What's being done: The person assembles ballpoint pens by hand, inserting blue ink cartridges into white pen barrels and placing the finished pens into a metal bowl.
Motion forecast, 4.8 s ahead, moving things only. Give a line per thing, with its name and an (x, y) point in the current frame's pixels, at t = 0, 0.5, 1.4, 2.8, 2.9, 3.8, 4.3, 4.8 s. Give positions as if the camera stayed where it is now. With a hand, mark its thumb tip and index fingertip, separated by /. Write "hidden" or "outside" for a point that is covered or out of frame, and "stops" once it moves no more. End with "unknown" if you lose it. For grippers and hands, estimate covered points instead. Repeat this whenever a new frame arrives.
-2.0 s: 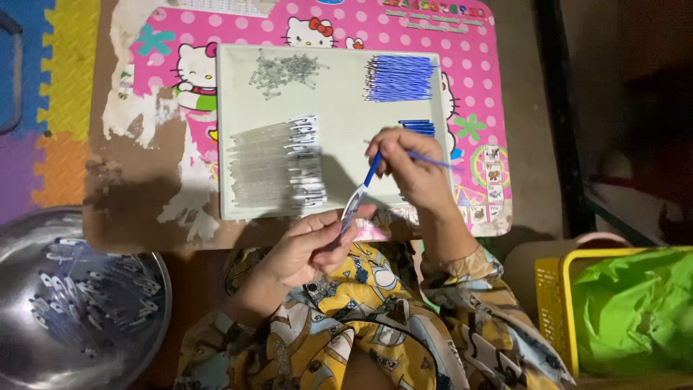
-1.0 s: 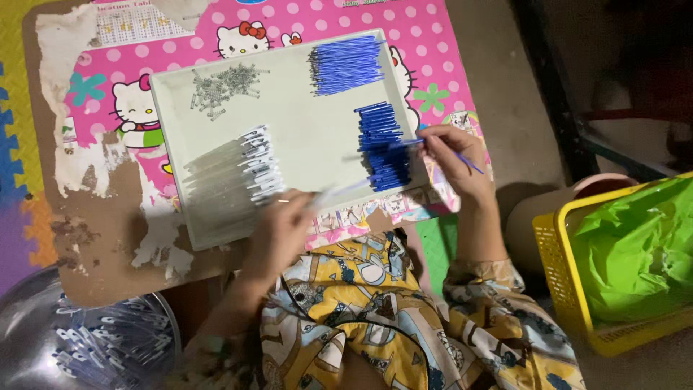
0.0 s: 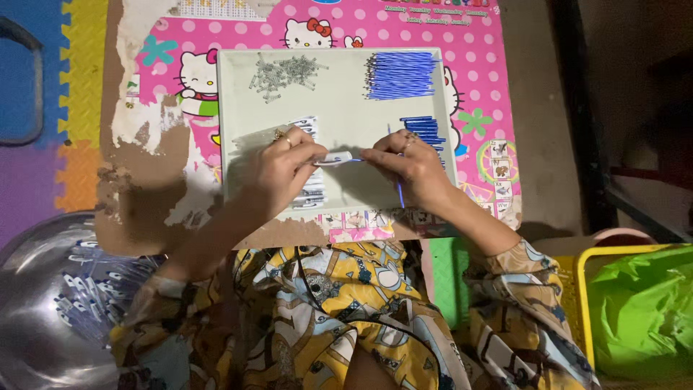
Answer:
thin blue ink refill: (396, 173) (436, 79) hidden (504, 174) (498, 178) (521, 178) (519, 173) (517, 167)
clear and white pen barrel: (316, 161) (287, 119) (235, 158) (257, 125) (266, 120) stops
thin blue ink refill: (353, 160) (403, 65) hidden hidden hidden hidden hidden hidden
left hand: (316, 162)/(323, 158) (283, 133)/(283, 102) (217, 152)/(245, 134) (248, 130)/(254, 109) (264, 125)/(276, 111) (36, 277)/outside (141, 250)/(131, 257) outside/(17, 236)
right hand: (372, 161)/(364, 155) (425, 58)/(420, 55) (415, 47)/(412, 37) (508, 147)/(491, 121) (501, 149)/(489, 124) (542, 157)/(504, 138) unknown

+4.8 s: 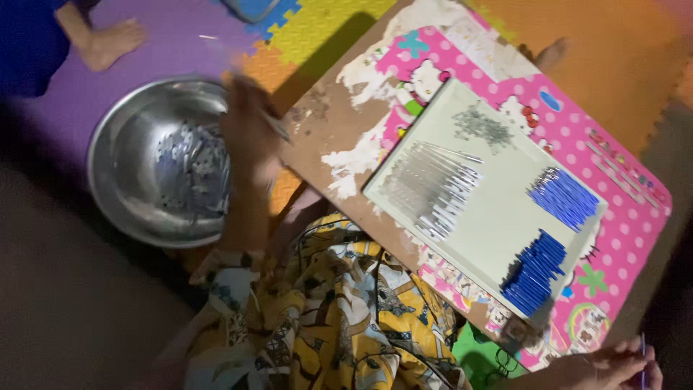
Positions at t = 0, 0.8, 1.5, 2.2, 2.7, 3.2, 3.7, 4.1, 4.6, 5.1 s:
thin blue ink refill: (643, 361) (550, 315) (584, 300) (577, 334) (568, 320) (594, 312) (663, 274) (633, 296) (577, 268) (554, 245)
clear and white pen barrel: (260, 106) (477, 269) (505, 270) (512, 292) (509, 296) (496, 280) (476, 288) (470, 251) (438, 238) (458, 233)
dark blue pen plunger: hidden (542, 298) (532, 236) (539, 262) (538, 265) (532, 252) (602, 241) (607, 255) (577, 243) hidden
thin blue ink refill: hidden (469, 265) (503, 273) (509, 295) (507, 299) (493, 282) (541, 268) (509, 226) (477, 201) (499, 210)
left hand: (249, 92)/(259, 101) (480, 279)/(481, 271) (501, 286)/(514, 280) (511, 307)/(515, 294) (506, 317)/(505, 294) (490, 292)/(497, 287) (465, 299)/(474, 304) (465, 262)/(470, 262) (435, 243)/(446, 238) (450, 244)/(457, 237)
right hand: (651, 358)/(650, 367) (524, 314)/(505, 310) (557, 295)/(554, 291) (528, 298)/(538, 304) (517, 297)/(529, 304) (585, 290)/(564, 255) (645, 229)/(608, 229) (624, 266)/(624, 259) (572, 239)/(577, 236) (546, 228)/(564, 225)

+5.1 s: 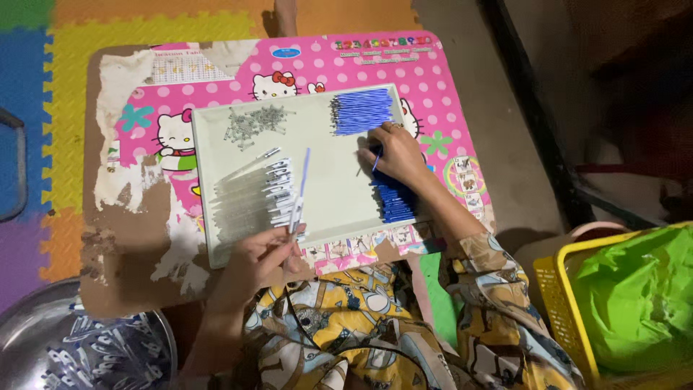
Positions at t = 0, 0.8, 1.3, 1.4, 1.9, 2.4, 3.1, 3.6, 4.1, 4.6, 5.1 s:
thin blue ink refill: (378, 157) (359, 242) (376, 228) (376, 234) (379, 124) (384, 138) (411, 176) (311, 191) (279, 169) stops
clear and white pen barrel: (292, 231) (257, 204) (273, 197) (262, 182) (225, 133) hidden hidden (210, 151) (241, 165) hidden hidden
thin blue ink refill: (302, 184) (298, 225) (319, 212) (329, 221) (355, 106) hidden hidden hidden hidden hidden hidden
left hand: (292, 247)/(299, 232) (258, 204)/(271, 197) (288, 203)/(292, 194) (310, 225)/(315, 220) (236, 131)/(228, 124) (226, 130)/(228, 114) (254, 120)/(260, 118) (231, 165)/(247, 131) (4, 311)/outside (124, 369)/(117, 377) (81, 382)/(89, 383)
right hand: (361, 152)/(369, 138) (319, 235)/(311, 231) (338, 220)/(333, 217) (342, 223)/(336, 221) (368, 101)/(364, 96) (365, 125)/(359, 115) (384, 161)/(375, 148) (262, 182)/(261, 143) (261, 155)/(251, 155) (258, 168)/(242, 162) (251, 164)/(247, 156)

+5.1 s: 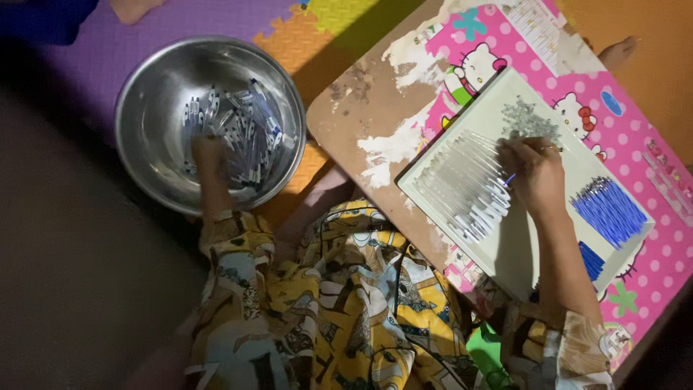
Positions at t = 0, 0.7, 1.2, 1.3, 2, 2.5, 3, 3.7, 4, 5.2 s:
thin blue ink refill: (512, 177) (575, 320) (594, 331) (594, 330) (579, 307) (631, 336) (623, 275) (621, 322) (615, 292) (589, 251)
clear and white pen barrel: hidden (513, 241) (529, 273) (532, 274) (522, 292) (521, 275) (518, 291) (490, 271) (491, 270) (498, 251)
dark blue pen plunger: hidden (537, 181) (540, 234) (544, 237) (555, 257) (553, 239) (582, 256) (618, 283) (608, 255) hidden
thin blue ink refill: hidden (511, 250) (528, 276) (532, 277) (519, 294) (517, 279) (516, 293) (487, 275) (488, 274) (492, 256)
left hand: (217, 132)/(216, 136) (504, 257)/(534, 218) (524, 281)/(545, 272) (527, 282)/(549, 274) (516, 307)/(537, 275) (516, 289)/(538, 276) (513, 297)/(543, 300) (492, 274)/(516, 258) (490, 273)/(517, 255) (494, 254)/(519, 228)
right hand: (504, 150)/(507, 141) (560, 315)/(571, 320) (536, 288)/(553, 298) (535, 285)/(551, 296) (538, 289)/(554, 296) (622, 303)/(616, 274) (615, 241)/(574, 245) (624, 296)/(626, 292) (619, 271)/(621, 260) (579, 234)/(594, 236)

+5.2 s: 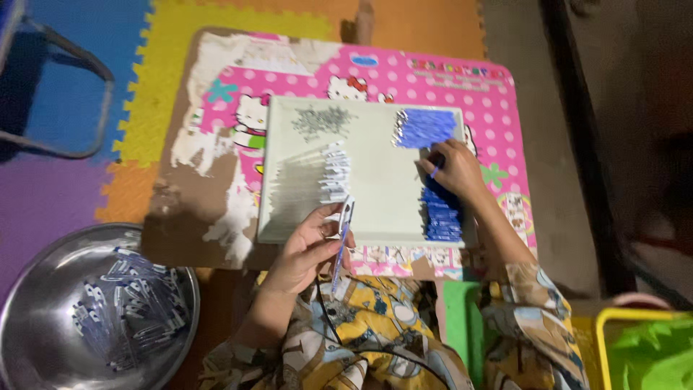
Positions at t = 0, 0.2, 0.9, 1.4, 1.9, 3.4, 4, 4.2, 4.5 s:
thin blue ink refill: (436, 169) (433, 187) (368, 248) (362, 249) (375, 252) (391, 192) (352, 181) (355, 167) (342, 161)
clear and white pen barrel: (342, 241) (339, 243) (301, 217) (263, 193) (292, 230) (310, 183) (311, 158) stops
thin blue ink refill: (341, 247) (336, 251) (317, 229) (304, 227) (332, 237) hidden hidden hidden hidden
left hand: (337, 247)/(346, 210) (335, 245)/(338, 219) (305, 223)/(307, 216) (273, 195)/(277, 188) (309, 228)/(305, 232) (332, 187)/(323, 158) (104, 262)/(88, 262) (148, 281)/(132, 286) (146, 297)/(146, 301)
right hand: (420, 164)/(432, 157) (402, 175)/(399, 164) (334, 244)/(329, 238) (329, 245)/(329, 240) (345, 244)/(345, 239) (359, 189)/(355, 174) (334, 170)/(333, 162) (340, 158)/(333, 149) (322, 149)/(325, 140)

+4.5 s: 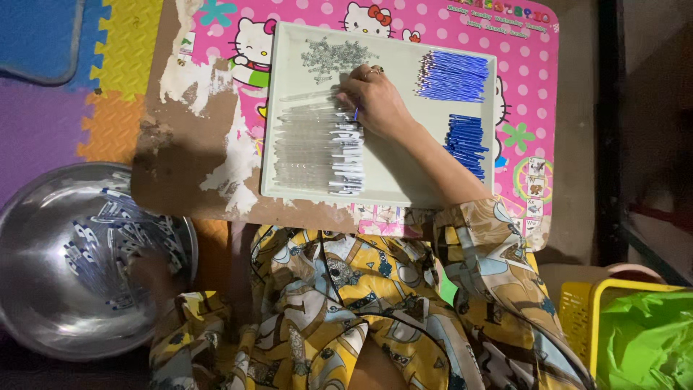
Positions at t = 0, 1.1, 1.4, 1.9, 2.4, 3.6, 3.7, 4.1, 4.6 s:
thin blue ink refill: (356, 112) (342, 105) (374, 85) (356, 103) (350, 106) (429, 201) (441, 216) (460, 223) (452, 227)
white and blue ballpoint pen: hidden hidden hidden (143, 171) (242, 167) (343, 196) (347, 200) (350, 208) (361, 214)
left hand: (139, 244)/(139, 248) (134, 256)/(135, 252) (52, 246)/(77, 230) (152, 162)/(110, 150) (239, 168)/(228, 135) (336, 205)/(370, 187) (337, 207)/(373, 180) (345, 213)/(372, 171) (358, 223)/(382, 182)
right hand: (336, 95)/(338, 85) (315, 108)/(314, 86) (336, 70)/(335, 73) (332, 101)/(330, 94) (320, 102)/(323, 90) (449, 193)/(431, 200) (421, 203)/(425, 195) (438, 224)/(448, 206) (398, 224)/(415, 224)

